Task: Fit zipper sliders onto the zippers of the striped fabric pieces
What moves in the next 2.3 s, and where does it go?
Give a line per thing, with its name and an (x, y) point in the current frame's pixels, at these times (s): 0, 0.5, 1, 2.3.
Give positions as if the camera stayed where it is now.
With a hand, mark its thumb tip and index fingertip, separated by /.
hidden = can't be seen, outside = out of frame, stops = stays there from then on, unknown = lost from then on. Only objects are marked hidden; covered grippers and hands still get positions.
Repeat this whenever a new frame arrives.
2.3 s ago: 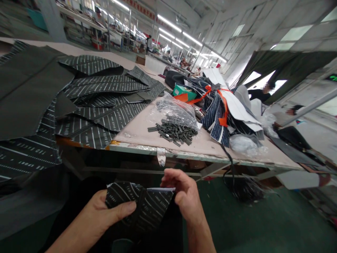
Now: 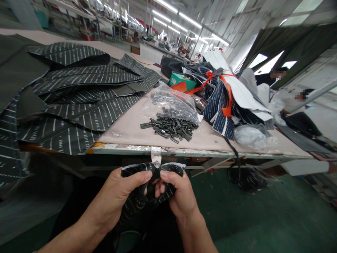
left hand: (156, 173)/(155, 183) (157, 171)/(155, 184) (157, 171)/(153, 184) (141, 198)/(144, 203)
right hand: (161, 173)/(162, 188) (162, 173)/(163, 187) (162, 171)/(162, 186) (162, 197)/(158, 202)

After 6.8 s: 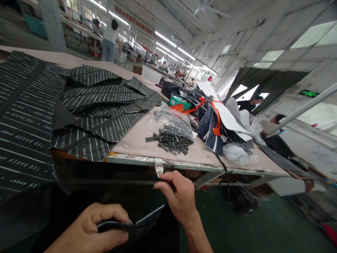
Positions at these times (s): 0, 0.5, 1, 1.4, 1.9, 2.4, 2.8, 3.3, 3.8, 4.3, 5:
dark striped fabric piece with zipper: hidden (140, 223) (147, 231) (157, 210) (156, 204) (155, 211) (154, 212) (154, 208) (155, 207) (155, 205) (156, 203)
right hand: (157, 182)/(158, 183) (172, 179)/(166, 174) (157, 220)/(157, 217) (162, 201)/(164, 201) (154, 207)/(157, 208) (167, 190)/(162, 195) (167, 183)/(164, 199) (165, 181)/(165, 191) (165, 180)/(166, 195) (165, 179)/(166, 194) (166, 177)/(167, 190)

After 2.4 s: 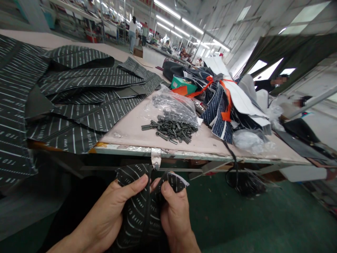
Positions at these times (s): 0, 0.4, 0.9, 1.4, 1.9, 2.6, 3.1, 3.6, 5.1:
dark striped fabric piece with zipper: (147, 207) (147, 208) (148, 203) (148, 202) (149, 200) (150, 199) (150, 195) (152, 186) (151, 197)
left hand: (152, 179)/(151, 182) (153, 176)/(145, 192) (152, 172)/(147, 182) (155, 173)/(149, 183) (156, 171)/(150, 182) (158, 171)/(150, 184) (158, 171)/(152, 182) (154, 171)/(154, 170) (156, 179)/(153, 175)
right hand: (163, 184)/(158, 187) (163, 177)/(161, 193) (162, 173)/(162, 183) (161, 173)/(162, 188) (161, 171)/(162, 187) (163, 169)/(164, 183) (160, 169)/(162, 183) (163, 174)/(160, 167) (157, 178)/(153, 179)

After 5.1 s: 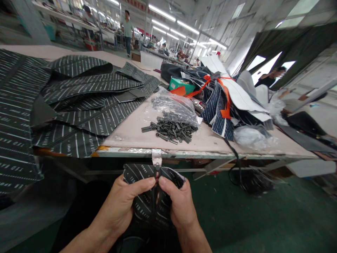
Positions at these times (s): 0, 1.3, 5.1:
dark striped fabric piece with zipper: (154, 197) (155, 191) (15, 116)
left hand: (158, 179)/(155, 175) (143, 192)/(147, 194) unknown
right hand: (159, 179)/(155, 180) (165, 185)/(163, 188) (173, 173)/(170, 171)

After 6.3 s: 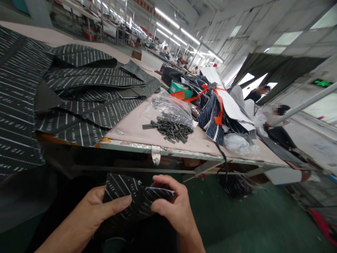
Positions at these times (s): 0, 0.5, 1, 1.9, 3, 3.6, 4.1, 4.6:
dark striped fabric piece with zipper: (136, 202) (136, 208) (133, 195) (144, 183) (145, 180) stops
left hand: (135, 196)/(138, 193) (151, 186)/(144, 195) (146, 178)/(141, 189) (155, 167)/(152, 173) (158, 165)/(154, 171) (158, 167)/(152, 177) (159, 167)/(153, 172) (159, 165)/(154, 172)
right hand: (148, 205)/(153, 181) (154, 212)/(143, 214) (158, 203)/(158, 201) (161, 175)/(163, 188) (160, 170)/(160, 181) (160, 169)/(160, 182) (159, 170)/(160, 183) (159, 167)/(160, 180)

